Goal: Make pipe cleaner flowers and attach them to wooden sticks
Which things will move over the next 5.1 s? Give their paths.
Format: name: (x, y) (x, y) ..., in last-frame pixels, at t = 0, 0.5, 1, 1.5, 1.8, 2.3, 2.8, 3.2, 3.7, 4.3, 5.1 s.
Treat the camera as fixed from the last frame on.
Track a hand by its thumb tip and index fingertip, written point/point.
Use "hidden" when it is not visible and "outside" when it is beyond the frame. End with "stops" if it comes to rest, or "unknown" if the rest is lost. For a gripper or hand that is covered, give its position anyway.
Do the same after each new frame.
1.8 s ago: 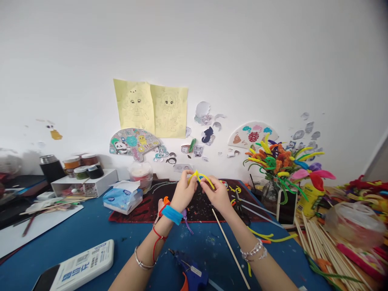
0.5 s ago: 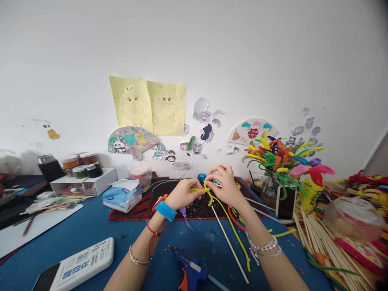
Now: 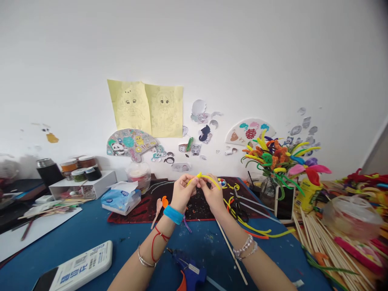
yellow pipe cleaner petal: (199, 176) (199, 181) (197, 184) (195, 187) (197, 185) (200, 183) (192, 180) (194, 187) (188, 188) (184, 191) (185, 178)
left hand: (197, 178)/(196, 181) (198, 181)/(197, 184) (196, 189)/(198, 193) (196, 180)/(201, 192) (198, 182)/(195, 191) (200, 187)/(198, 189) (189, 175)/(189, 181) (195, 180)/(196, 182) (188, 175)/(189, 177) (178, 182)/(183, 185) (183, 171)/(181, 173)
right hand: (201, 179)/(198, 181) (203, 184)/(201, 184) (199, 184)/(197, 185) (204, 181)/(200, 182) (203, 183)/(200, 184) (201, 184)/(204, 184) (215, 172)/(215, 171) (196, 191)/(197, 198) (188, 195)/(189, 205) (191, 196)/(190, 206) (192, 183)/(189, 187)

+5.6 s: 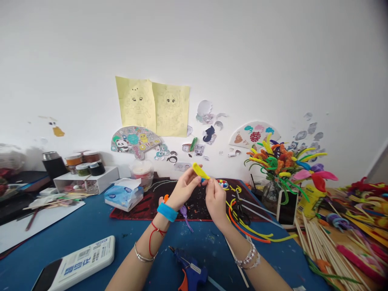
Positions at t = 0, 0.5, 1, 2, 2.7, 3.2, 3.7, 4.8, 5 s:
yellow pipe cleaner petal: (200, 172) (197, 181) (204, 186) (211, 183) (206, 185) (206, 184) (204, 182) stops
left hand: (202, 177)/(204, 168) (204, 186)/(205, 200) (210, 186)/(213, 195) (213, 188)/(212, 198) (210, 185)/(211, 189) (206, 186)/(207, 192) (207, 183)/(205, 191) (201, 183)/(202, 190) (200, 184)/(201, 192)
right hand: (210, 181)/(204, 187) (203, 187)/(199, 173) (211, 181)/(204, 179) (216, 176)/(212, 176) (213, 182)/(204, 179) (211, 182)/(208, 184) (207, 181)/(204, 181) (205, 184)/(202, 181) (205, 186)/(202, 183)

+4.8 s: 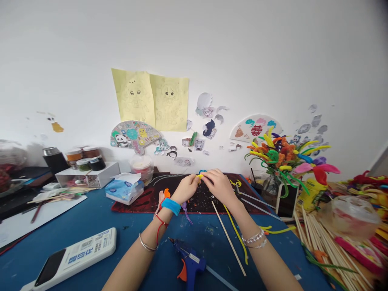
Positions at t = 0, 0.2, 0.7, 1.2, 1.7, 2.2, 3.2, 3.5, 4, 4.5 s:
left hand: (200, 177)/(200, 184) (199, 178)/(200, 185) (197, 180)/(198, 187) (198, 178)/(200, 185) (197, 177)/(199, 184) (199, 182)/(198, 188) (202, 180)/(201, 186) (203, 183)/(202, 187) (204, 184)/(201, 190) (197, 180)/(196, 190)
right hand: (204, 178)/(200, 175) (204, 180)/(201, 177) (204, 181)/(200, 179) (204, 180)/(199, 177) (203, 178)/(198, 177) (207, 178)/(207, 182) (207, 176)/(203, 178) stops

